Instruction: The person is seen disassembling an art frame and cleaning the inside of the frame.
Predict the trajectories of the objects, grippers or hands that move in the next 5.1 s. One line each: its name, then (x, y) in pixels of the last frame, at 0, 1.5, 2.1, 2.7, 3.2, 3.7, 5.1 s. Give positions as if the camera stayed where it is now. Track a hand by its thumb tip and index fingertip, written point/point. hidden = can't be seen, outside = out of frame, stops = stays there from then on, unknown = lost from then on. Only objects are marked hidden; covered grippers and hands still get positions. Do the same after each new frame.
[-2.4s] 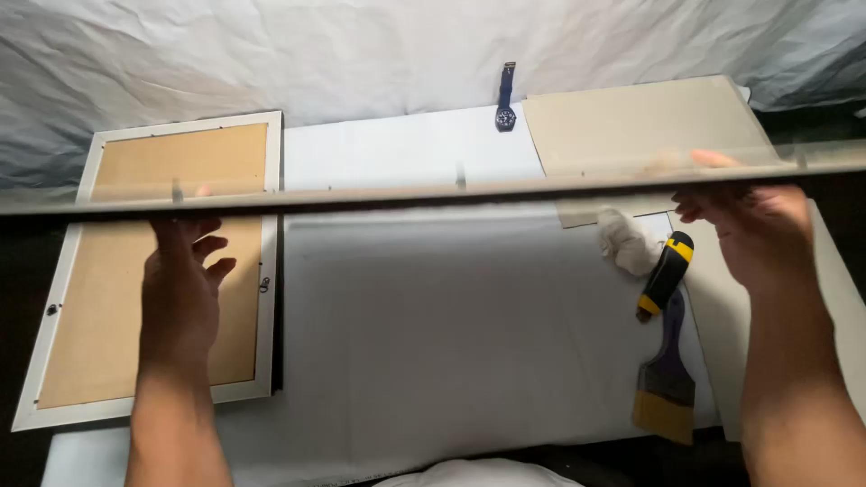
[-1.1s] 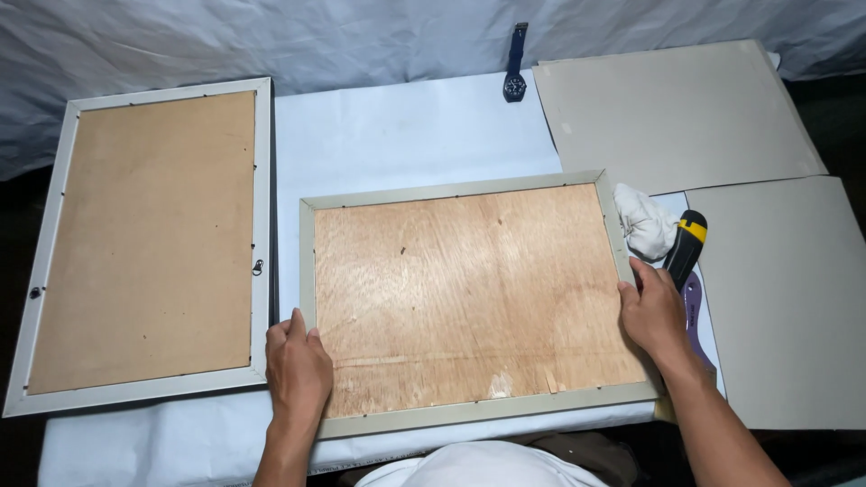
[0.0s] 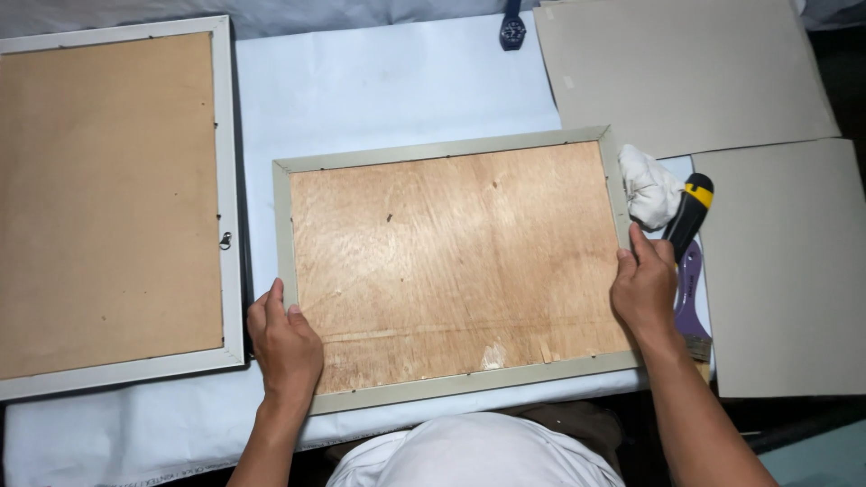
black and yellow utility knife: (686, 216) (725, 204) (414, 191) (336, 184) (333, 186) (336, 226) (350, 387)
left hand: (294, 311)/(278, 283) (328, 386)/(279, 347) (365, 407)/(285, 347) (367, 410)/(270, 355) (368, 407)/(272, 353) (368, 408)/(273, 353) (354, 399)/(267, 359)
right hand: (625, 253)/(634, 229) (746, 205)/(731, 188) (387, 213)/(395, 180) (305, 201)/(314, 172) (307, 203)/(316, 177) (312, 247)/(316, 219) (330, 417)/(326, 387)

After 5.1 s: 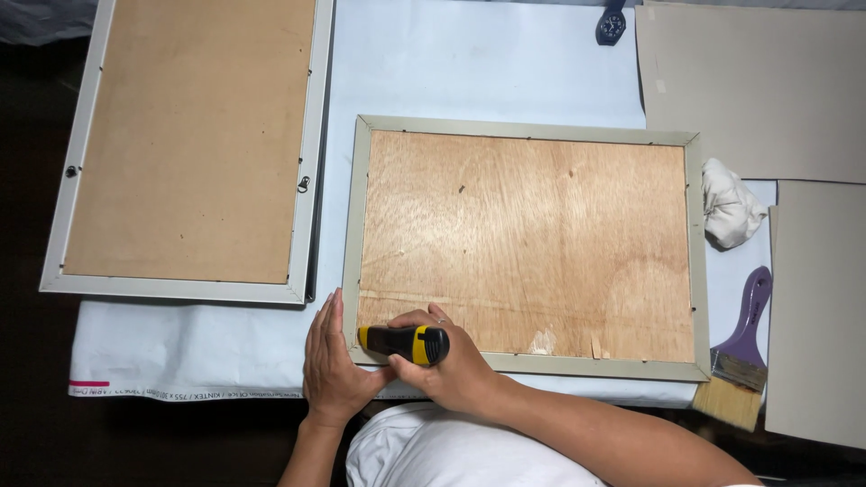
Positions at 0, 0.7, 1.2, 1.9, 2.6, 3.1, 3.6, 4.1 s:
black and yellow utility knife: (402, 342) (391, 176) (478, 181) (699, 178) (750, 196) (767, 356) (731, 345) (397, 309)
left hand: (407, 354)/(337, 298) (417, 368)/(340, 295) (415, 368)/(344, 298) (412, 367)/(350, 296) (416, 374)/(352, 304) (412, 372)/(353, 304) (420, 369)/(351, 301) (420, 367)/(343, 297)
right hand: (395, 361)/(393, 334) (380, 202)/(371, 170) (470, 201)/(463, 172) (683, 191)/(705, 152) (735, 210)/(739, 185) (749, 369)/(755, 337) (703, 360)/(713, 316) (404, 332)/(380, 311)

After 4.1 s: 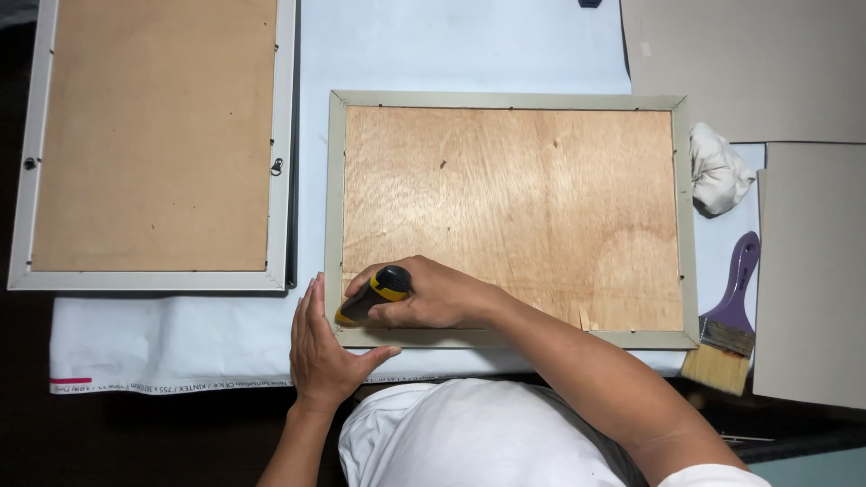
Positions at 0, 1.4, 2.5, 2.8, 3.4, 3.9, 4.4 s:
black and yellow utility knife: (372, 295) (673, 294) (630, 311) (750, 318) (737, 157) (724, 133) (743, 295)
right hand: (381, 319)/(355, 297) (674, 323)/(643, 292) (640, 337)/(603, 313) (763, 347)/(721, 315) (715, 168)/(729, 137) (708, 145)/(714, 118) (722, 307)/(730, 274)

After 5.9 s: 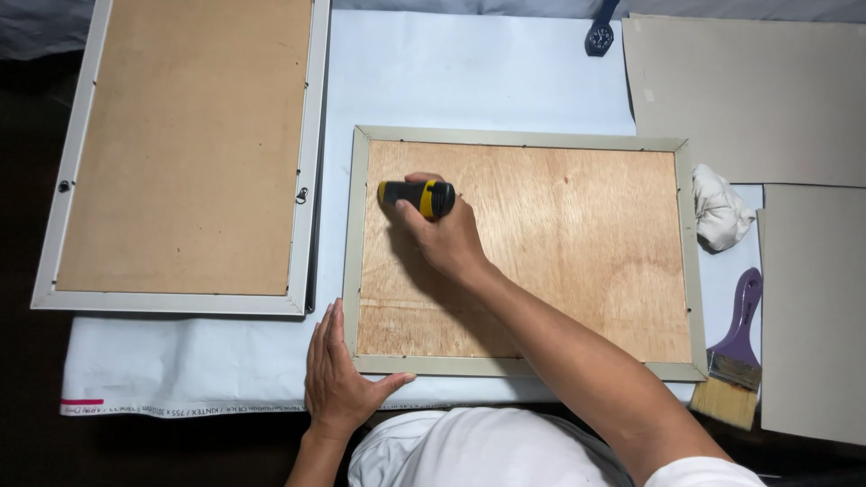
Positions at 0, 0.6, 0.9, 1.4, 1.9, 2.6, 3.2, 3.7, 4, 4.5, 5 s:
black and yellow utility knife: (415, 196) (404, 349) (401, 197) (437, 181) (687, 193) (739, 225) (764, 380) (417, 326) (410, 332) (617, 350) (742, 358)
right hand: (401, 210)/(403, 181) (399, 370)/(387, 337) (402, 221)/(381, 188) (434, 208)/(416, 173) (661, 224)/(655, 182) (698, 241)/(710, 212) (727, 398)/(732, 363) (422, 349)/(395, 328) (411, 355)/(390, 336) (628, 376)/(581, 351) (744, 382)/(698, 361)

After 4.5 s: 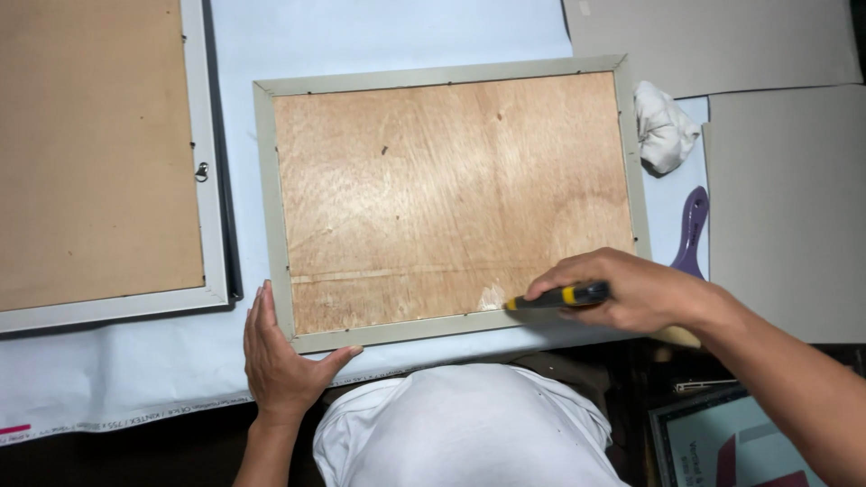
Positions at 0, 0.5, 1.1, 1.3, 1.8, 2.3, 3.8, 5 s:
black and yellow utility knife: (558, 296) (694, 284) (689, 210) (679, 167) stops
purple-handled paintbrush: (686, 260) (686, 260) (686, 260) (686, 260) (706, 221) (700, 217) stops
left hand: (363, 347)/(266, 289) (354, 347)/(266, 290) (360, 348)/(271, 288) (360, 351)/(271, 293) (358, 352)/(276, 293) (322, 324)/(263, 293) (436, 84)/(431, 75) (300, 98)/(293, 98)
right hand: (580, 317)/(531, 298) (698, 304)/(653, 289) (635, 172)/(679, 219) (705, 183)/(734, 179) (704, 198)/(733, 171) (616, 226)/(633, 197) (440, 85)/(450, 86) (434, 96)/(432, 90)

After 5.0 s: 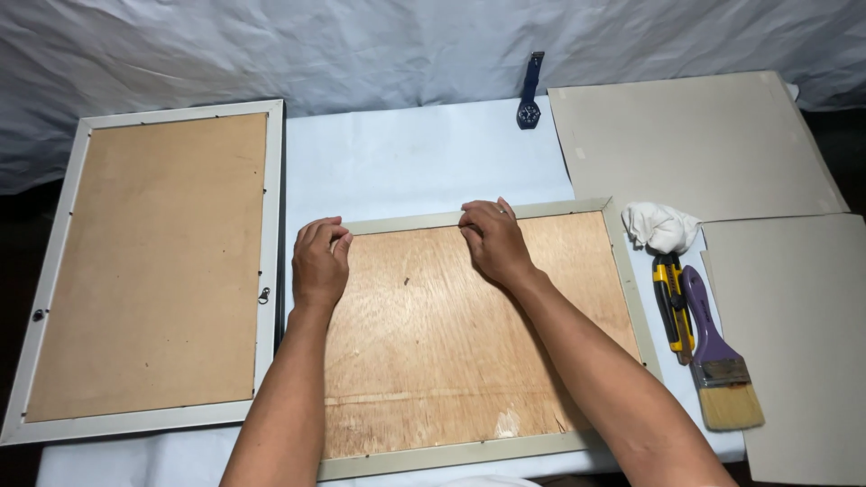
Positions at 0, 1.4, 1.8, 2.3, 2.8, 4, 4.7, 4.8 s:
left hand: (351, 235)/(346, 236) (325, 265)/(318, 270) (320, 275)/(316, 281) (310, 284)/(310, 289) (310, 321)/(301, 334) (321, 380)/(311, 397) (321, 386)/(316, 399) (323, 387)/(313, 400)
right hand: (462, 232)/(460, 227) (611, 237)/(620, 242) (618, 238)/(629, 252) (619, 245)/(627, 256) (636, 290)/(641, 303) (656, 356)/(662, 371) stops

